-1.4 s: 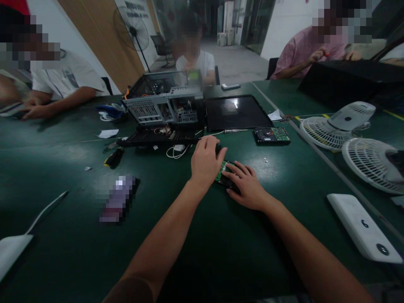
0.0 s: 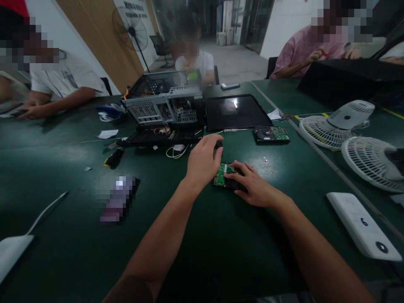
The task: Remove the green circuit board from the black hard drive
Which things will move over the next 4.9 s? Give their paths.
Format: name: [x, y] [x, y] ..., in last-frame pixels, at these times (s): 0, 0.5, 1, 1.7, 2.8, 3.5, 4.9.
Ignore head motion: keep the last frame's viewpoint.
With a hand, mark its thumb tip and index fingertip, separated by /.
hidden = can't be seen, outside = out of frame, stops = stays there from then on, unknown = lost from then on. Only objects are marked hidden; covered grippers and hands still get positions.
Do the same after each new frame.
dark-handled screwdriver: [218, 146] [219, 146] [218, 144] [215, 144] [211, 141] [213, 144] [213, 144]
left hand: [219, 148]/[225, 140] [220, 149]/[225, 140] [219, 149]/[224, 140] [217, 147]/[221, 138] [212, 145]/[216, 135] stops
right hand: [239, 191]/[225, 175] [271, 160]/[270, 158] [268, 160]/[267, 160] [263, 161]/[264, 162] [224, 165]/[222, 164] [229, 166]/[227, 165] [235, 169]/[247, 160]

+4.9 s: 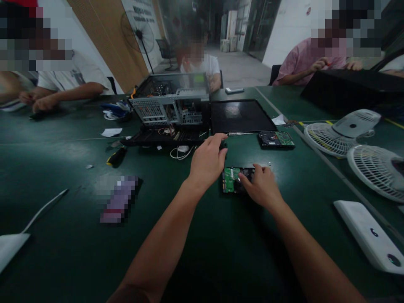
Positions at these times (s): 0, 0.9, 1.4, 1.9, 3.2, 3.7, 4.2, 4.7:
left hand: [224, 149]/[228, 138] [226, 150]/[230, 140] [225, 150]/[230, 140] [224, 150]/[232, 141] [228, 149]/[233, 146] [225, 147]/[229, 144] [232, 151]/[232, 147] [229, 149]/[234, 146]
right hand: [241, 172]/[253, 164] [232, 174]/[243, 160] [232, 174]/[242, 160] [232, 173]/[242, 160] [233, 173]/[250, 159] [234, 173]/[248, 160] stops

